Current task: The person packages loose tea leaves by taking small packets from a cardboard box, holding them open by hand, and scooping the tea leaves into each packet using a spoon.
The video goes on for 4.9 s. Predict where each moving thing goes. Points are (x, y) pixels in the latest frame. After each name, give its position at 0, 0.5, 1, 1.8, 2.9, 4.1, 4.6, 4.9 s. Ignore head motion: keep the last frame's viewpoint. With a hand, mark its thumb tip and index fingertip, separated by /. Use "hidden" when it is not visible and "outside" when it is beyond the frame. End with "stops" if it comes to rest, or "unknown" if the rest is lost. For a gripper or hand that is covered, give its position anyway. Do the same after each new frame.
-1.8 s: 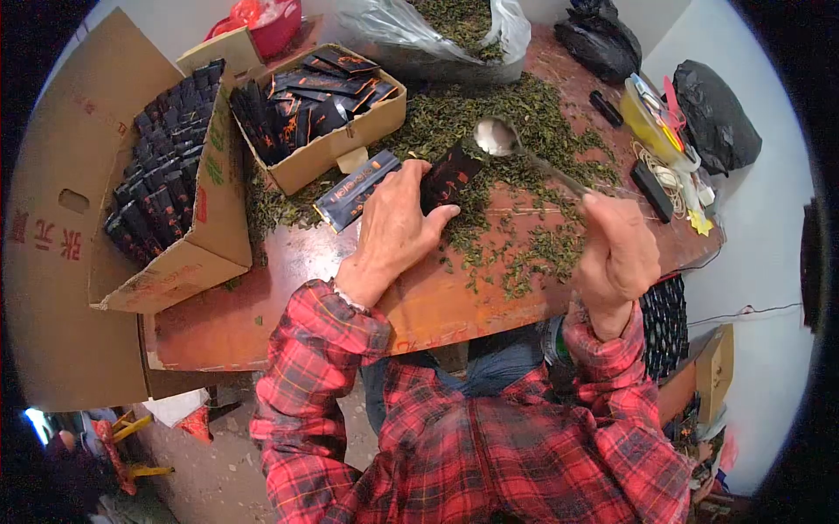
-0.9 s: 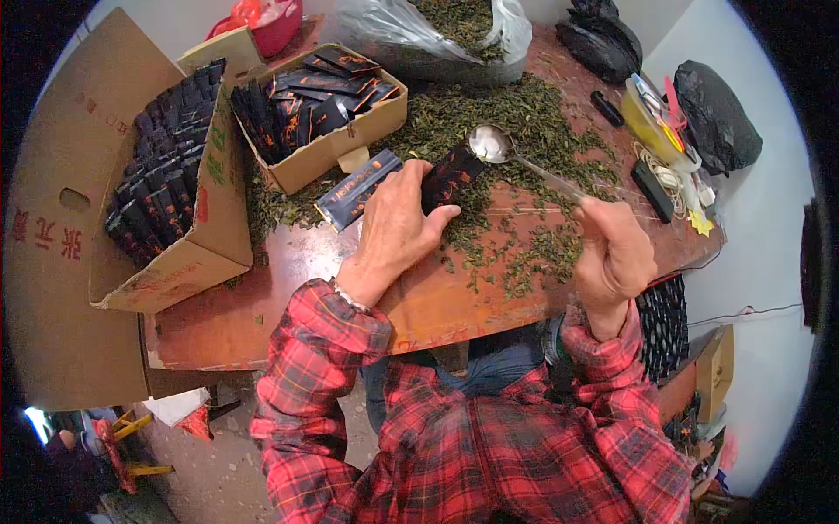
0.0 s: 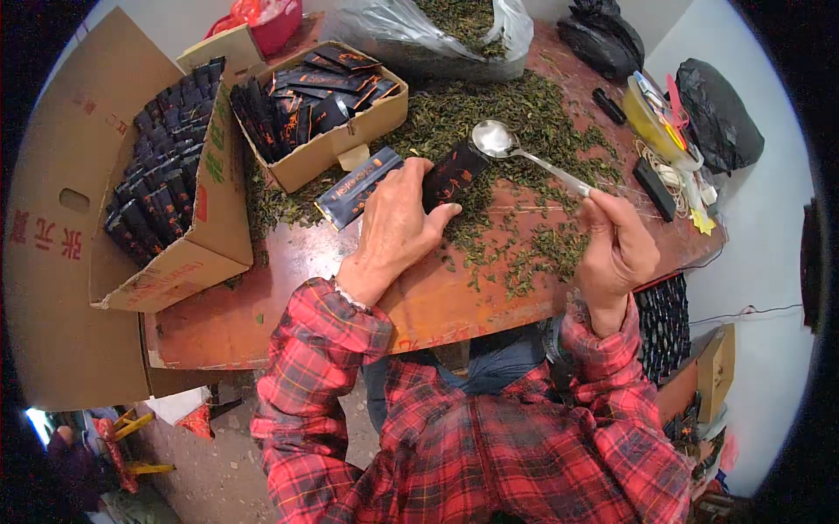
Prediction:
metal spoon: (531, 157) (520, 160) (532, 157) (518, 209) stops
black tea packet with orange print: (452, 173) (453, 177) (453, 173) (445, 172) (355, 150) (165, 184) hidden hidden
left hand: (454, 207)/(425, 168) (455, 208)/(428, 170) (453, 208)/(428, 169) (454, 203)/(424, 162) (391, 193)/(307, 105) (188, 179)/(148, 164) (192, 196)/(166, 177) (192, 198)/(166, 178)
right hand: (588, 200)/(591, 189) (578, 200)/(582, 192) (581, 199)/(584, 189) (560, 239)/(561, 233) (560, 236)/(561, 226) (557, 237)/(556, 229) stops

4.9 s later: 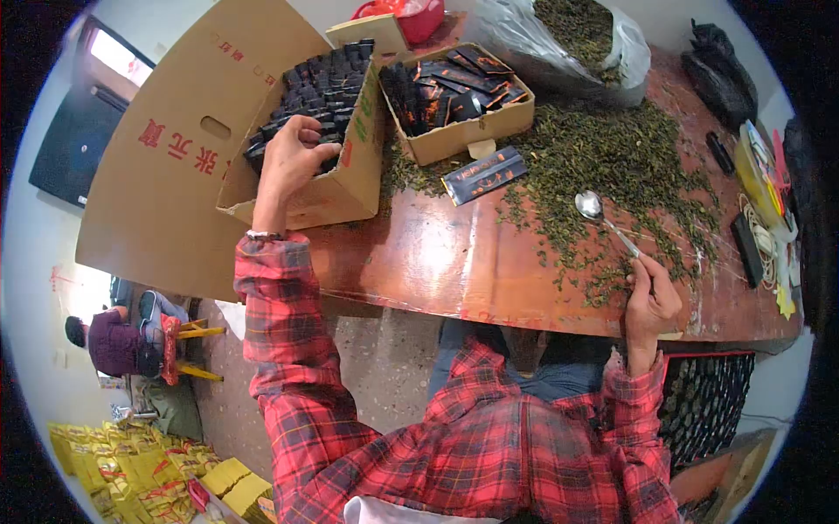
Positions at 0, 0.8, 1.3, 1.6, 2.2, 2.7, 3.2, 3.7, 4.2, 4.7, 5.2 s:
metal spoon: (610, 227) (609, 223) (610, 225) (609, 223) (613, 227) (609, 224) (618, 243) (584, 232) (591, 200) (595, 192) (597, 186)
black tea packet with orange print: (484, 176) (484, 176) (511, 168) (513, 168) (515, 170) (514, 171) (508, 168) (508, 175) (512, 173) (548, 169) (534, 162)
left hand: (337, 148)/(315, 128) (474, 184)/(463, 152) (483, 188)/(475, 161) (490, 188)/(477, 160) (487, 190)/(482, 150) (496, 190)/(484, 157) (496, 185)/(487, 157) (497, 192)/(493, 160) (498, 191)/(498, 155) (534, 188)/(533, 149) (529, 187)/(522, 145)
right hand: (639, 263)/(640, 255) (638, 261)/(640, 253) (633, 263)/(637, 257) (635, 260)/(637, 256) (637, 260)/(638, 255) (636, 260)/(640, 253) (650, 278)/(654, 273) (620, 251)/(619, 246) (623, 219)/(624, 214) (631, 219)/(629, 211) (634, 220)/(635, 212)

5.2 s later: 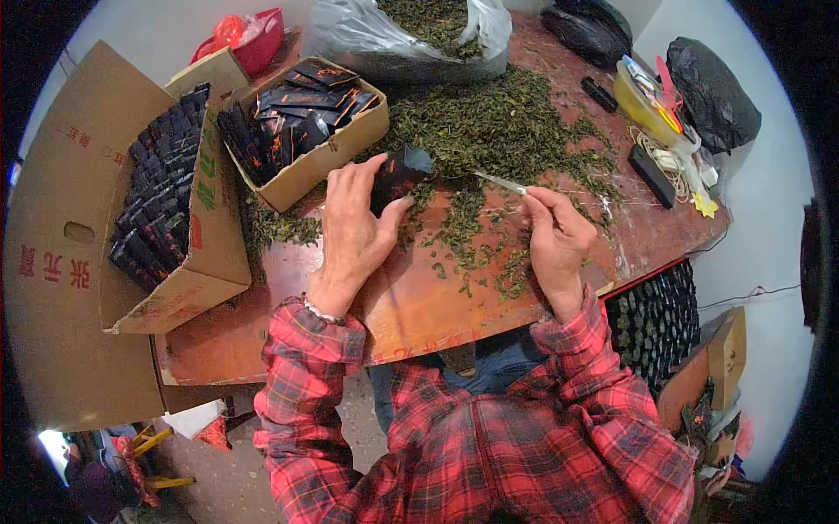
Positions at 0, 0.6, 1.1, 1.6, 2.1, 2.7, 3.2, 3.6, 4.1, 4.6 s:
metal spoon: (478, 174) (499, 171) (487, 163) (475, 165) (471, 165) (476, 162) (481, 162) (496, 181) (531, 226) hidden
black tea packet with orange print: (399, 178) (403, 180) (404, 180) (405, 180) (404, 184) (406, 184) (406, 183) (408, 182) (373, 172) (360, 170)
left hand: (402, 201)/(382, 157) (407, 206)/(386, 164) (408, 207)/(387, 166) (412, 210)/(387, 168) (413, 211)/(389, 168) (414, 211)/(390, 168) (413, 211)/(388, 168) (412, 211)/(388, 168) (384, 195)/(362, 161) (374, 196)/(348, 160)
right hand: (530, 198)/(529, 189) (561, 201)/(560, 190) (556, 192)/(558, 179) (539, 194)/(541, 183) (547, 208)/(533, 188) (550, 208)/(539, 187) (550, 201)/(541, 185) (553, 206)/(554, 195) (550, 262)/(577, 233) (543, 269)/(559, 242)

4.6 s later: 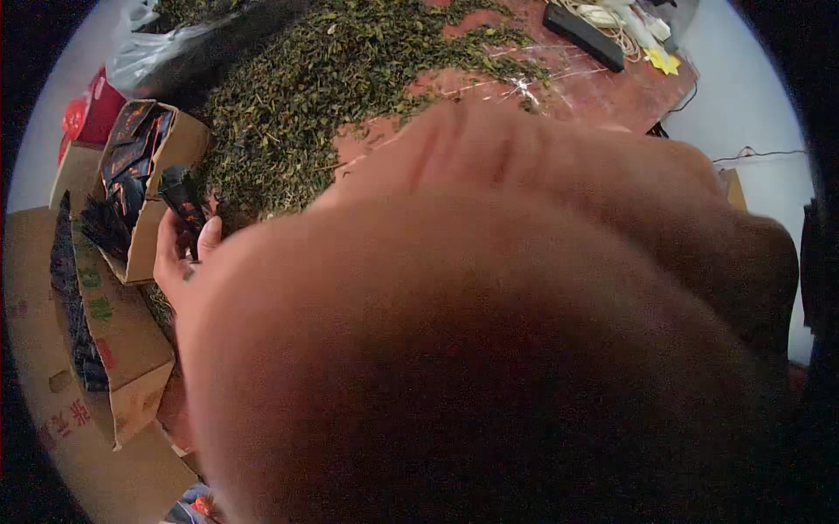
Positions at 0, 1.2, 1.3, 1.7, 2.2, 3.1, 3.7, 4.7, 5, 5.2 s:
metal spoon: hidden hidden hidden (325, 239) (361, 197) (325, 132) (310, 132) (238, 172) (226, 178) (220, 179)
black tea packet with orange print: (187, 206) (189, 198) (193, 207) (204, 203) (207, 200) (223, 198) (225, 198) (234, 199) stops
left hand: (210, 225)/(175, 201) (217, 218)/(192, 191) (213, 219)/(189, 197) (223, 219)/(190, 198) (227, 219)/(191, 196) (239, 221)/(203, 195) (240, 222)/(205, 195) (249, 227)/(212, 193) stops
right hand: (295, 358)/(296, 305) (264, 327)/(247, 305) (268, 315)/(251, 289) (410, 223)/(407, 210) (442, 170)/(432, 174) (390, 123)/(383, 118) (407, 119)/(396, 109) (334, 162)/(311, 152) (335, 168)/(279, 171) (333, 169)/(262, 173)

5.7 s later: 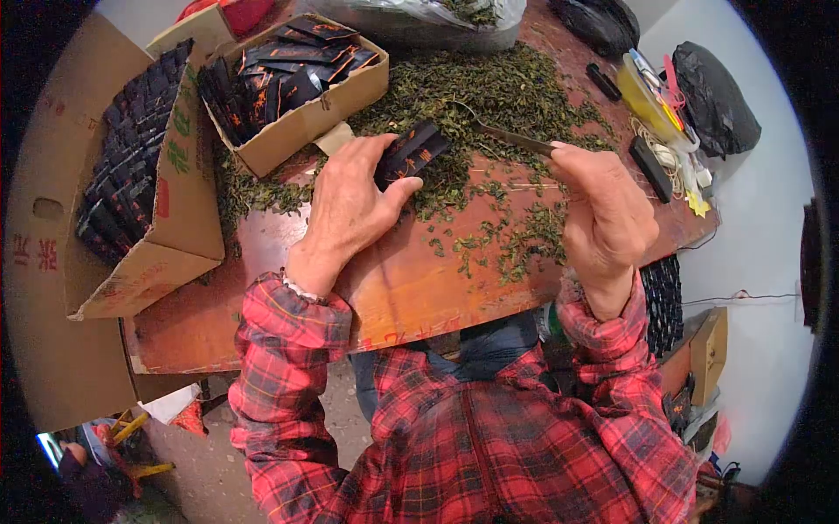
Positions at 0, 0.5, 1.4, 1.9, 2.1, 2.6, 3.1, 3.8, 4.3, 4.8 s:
metal spoon: (492, 131) (496, 128) (502, 124) (522, 127) (512, 202) (484, 166) (487, 152) (496, 140) (505, 128) (491, 129)
right hand: (569, 173)/(561, 151) (571, 176)/(562, 151) (581, 170)/(571, 148) (595, 162)/(595, 147) (569, 208)/(570, 202) (540, 165)/(540, 164) (536, 157)/(536, 154) (559, 162)/(561, 154) (580, 160)/(583, 149) (558, 163)/(564, 150)

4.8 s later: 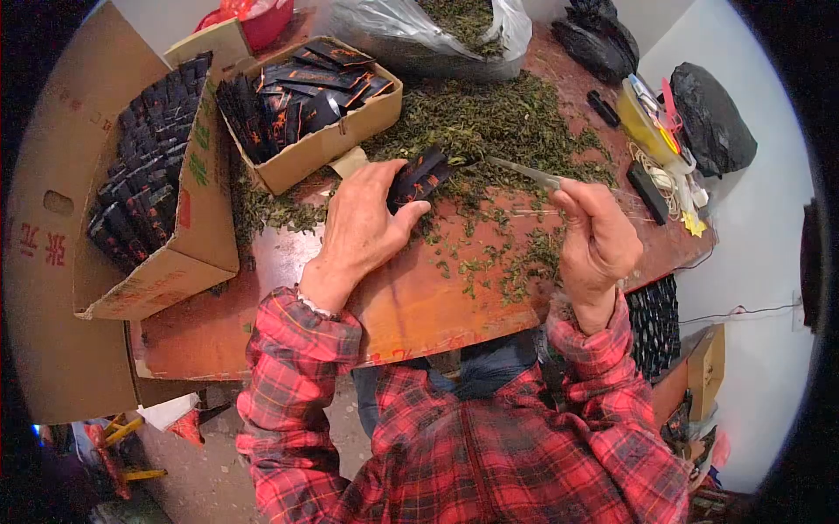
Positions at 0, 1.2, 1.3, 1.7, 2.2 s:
metal spoon: (498, 161) (509, 147) stops
right hand: (557, 192)/(564, 181) (574, 180)/(576, 165) (567, 182)/(568, 168) stops

